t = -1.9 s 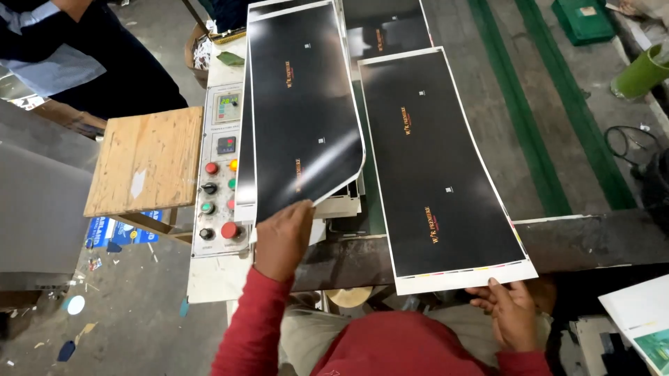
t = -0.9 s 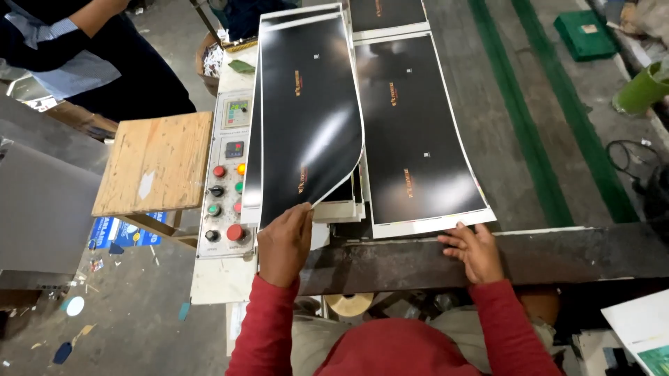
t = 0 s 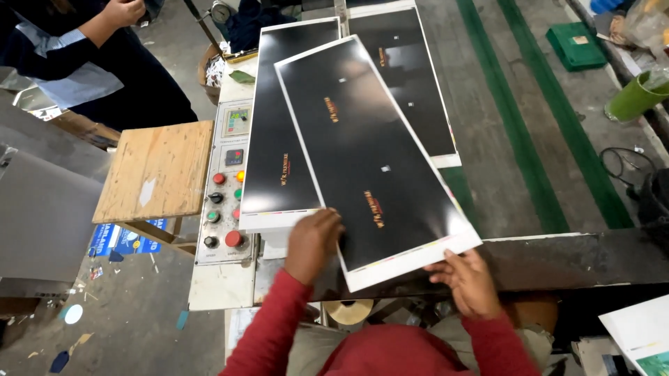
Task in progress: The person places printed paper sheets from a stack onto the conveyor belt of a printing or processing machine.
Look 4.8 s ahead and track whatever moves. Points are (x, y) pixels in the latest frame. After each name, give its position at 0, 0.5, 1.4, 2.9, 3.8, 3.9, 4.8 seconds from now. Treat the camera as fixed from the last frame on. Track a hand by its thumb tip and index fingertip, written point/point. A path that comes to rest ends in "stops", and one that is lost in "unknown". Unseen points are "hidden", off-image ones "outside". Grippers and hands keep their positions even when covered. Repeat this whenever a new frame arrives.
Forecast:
black printed sheet: (363, 155) (430, 167) (431, 174) (384, 33) stops
black printed sheet: (276, 136) (276, 136) (309, 125) (343, 150) (437, 185) (436, 183) (421, 179)
black printed sheet: hidden hidden hidden (265, 138) (297, 112) (296, 105) (309, 127)
left hand: (343, 231)/(339, 218) (309, 227)/(300, 202) (322, 224)/(321, 217) (392, 261)/(385, 244) (296, 198)/(295, 188) (281, 177)/(281, 174) (322, 222)/(319, 214)
right hand: (448, 252)/(442, 245) (509, 284)/(503, 274) (500, 288)/(493, 280) (429, 247)/(424, 243) (512, 289)/(506, 283) (510, 289)/(504, 282) (482, 285)/(478, 278)

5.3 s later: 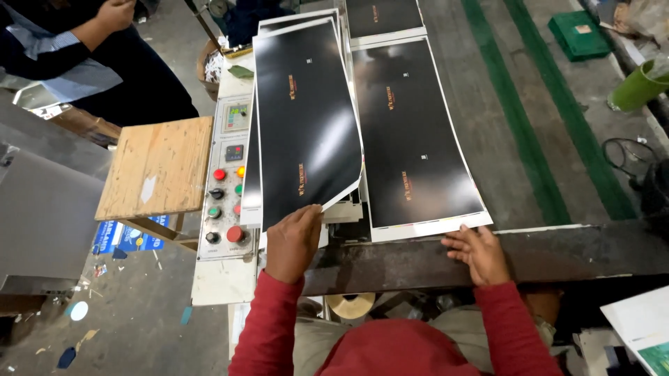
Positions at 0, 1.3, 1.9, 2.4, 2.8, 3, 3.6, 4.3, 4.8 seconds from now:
black printed sheet: (410, 136) (396, 20) (396, 20) (396, 20) (396, 20) (396, 20) (396, 20) hidden hidden
black printed sheet: (306, 123) (438, 165) (441, 180) (437, 179) (420, 157) (417, 145) (398, 36) stops
black printed sheet: hidden (301, 113) (301, 113) (303, 107) (312, 124) (313, 127) (344, 146) (426, 166) (440, 177)
black printed sheet: hidden hidden hidden hidden hidden hidden (270, 133) (270, 133) (297, 102)
left hand: (319, 215)/(317, 208) (319, 230)/(306, 194) (307, 224)/(301, 195) (297, 195)/(294, 192) (328, 223)/(325, 215) (327, 223)/(324, 215) (385, 253)/(383, 241) (318, 222)/(307, 187) (293, 177)/(290, 176)
right hand: (464, 230)/(462, 226) (506, 275)/(501, 268) (500, 286)/(491, 284) (492, 287)/(484, 286) (468, 256)/(461, 257) (461, 236)/(456, 235) (414, 259)/(409, 246) (500, 277)/(493, 269) (503, 288)/(497, 281)

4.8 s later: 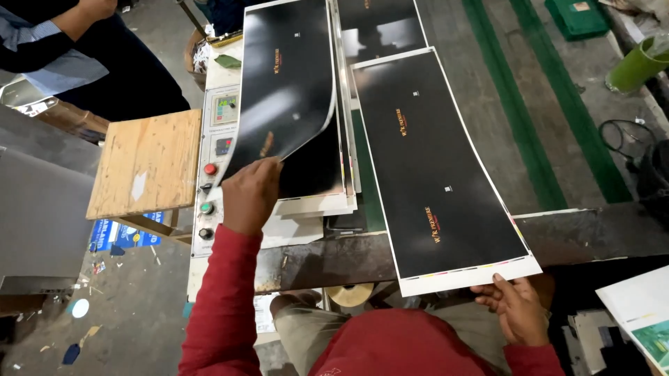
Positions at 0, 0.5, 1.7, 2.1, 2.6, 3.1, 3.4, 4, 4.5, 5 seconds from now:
black printed sheet: (434, 167) (437, 166) (400, 96) (400, 96) (400, 96) (400, 96) (400, 96) (400, 96) hidden hidden
black printed sheet: (286, 92) (307, 118) (305, 126) (340, 140) (420, 151) (442, 185) (441, 205) (435, 196) (384, 46) (384, 46)
black printed sheet: hidden hidden hidden (262, 123) (262, 123) (287, 130) (348, 289) hidden outside (373, 347)
left hand: (284, 170)/(281, 169) (330, 215)/(327, 207) (345, 225)/(341, 217) (394, 251)/(388, 235) (316, 220)/(294, 183) (286, 177)/(283, 178) (309, 220)/(309, 215) (313, 270)/(309, 262) (287, 239)/(285, 233) (399, 314)/(397, 293)
right hand: (498, 275)/(493, 269) (495, 280)/(489, 273) (445, 244)/(443, 230) (418, 236)/(411, 234) (503, 259)/(498, 250) (505, 282)/(500, 275) (495, 294)/(489, 286) (477, 266)/(470, 261) (468, 271)/(457, 258) (401, 290)/(388, 283)

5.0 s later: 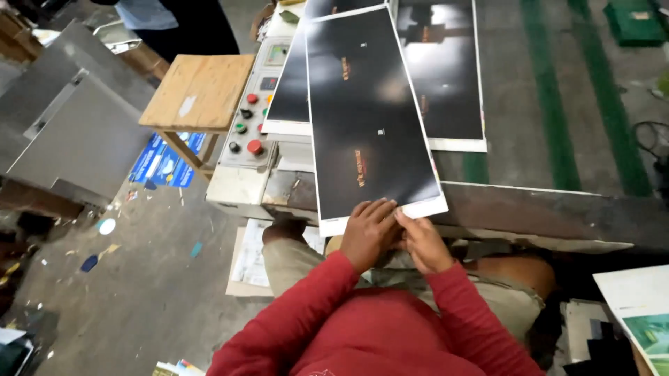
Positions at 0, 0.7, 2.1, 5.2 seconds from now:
black printed sheet: (366, 113) (434, 147) (434, 108) outside
black printed sheet: (291, 84) (291, 84) (332, 30) hidden
left hand: (395, 230)/(397, 212) (345, 151)/(320, 114) (328, 112)/(326, 113) (339, 118)/(337, 117)
right hand: (402, 217)/(392, 213) (496, 266)/(491, 261) (462, 234)/(458, 233) unknown

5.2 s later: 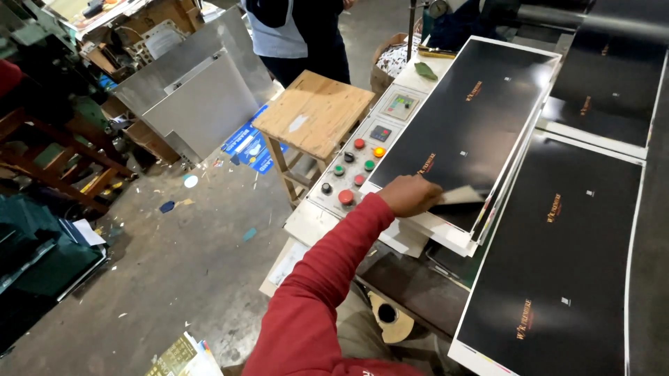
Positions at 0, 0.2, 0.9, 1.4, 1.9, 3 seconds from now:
black printed sheet: hidden (551, 260) (584, 199) outside stops
black printed sheet: (470, 125) (473, 114) (474, 143) (523, 181) (563, 248) (558, 271)
black printed sheet: hidden hidden hidden (575, 119) (575, 119) (573, 147)
left hand: (440, 204)/(438, 200) (430, 181)/(434, 174) (432, 228)/(435, 220) (504, 309)/(512, 288) (419, 234)/(435, 194) (448, 230)/(449, 223)

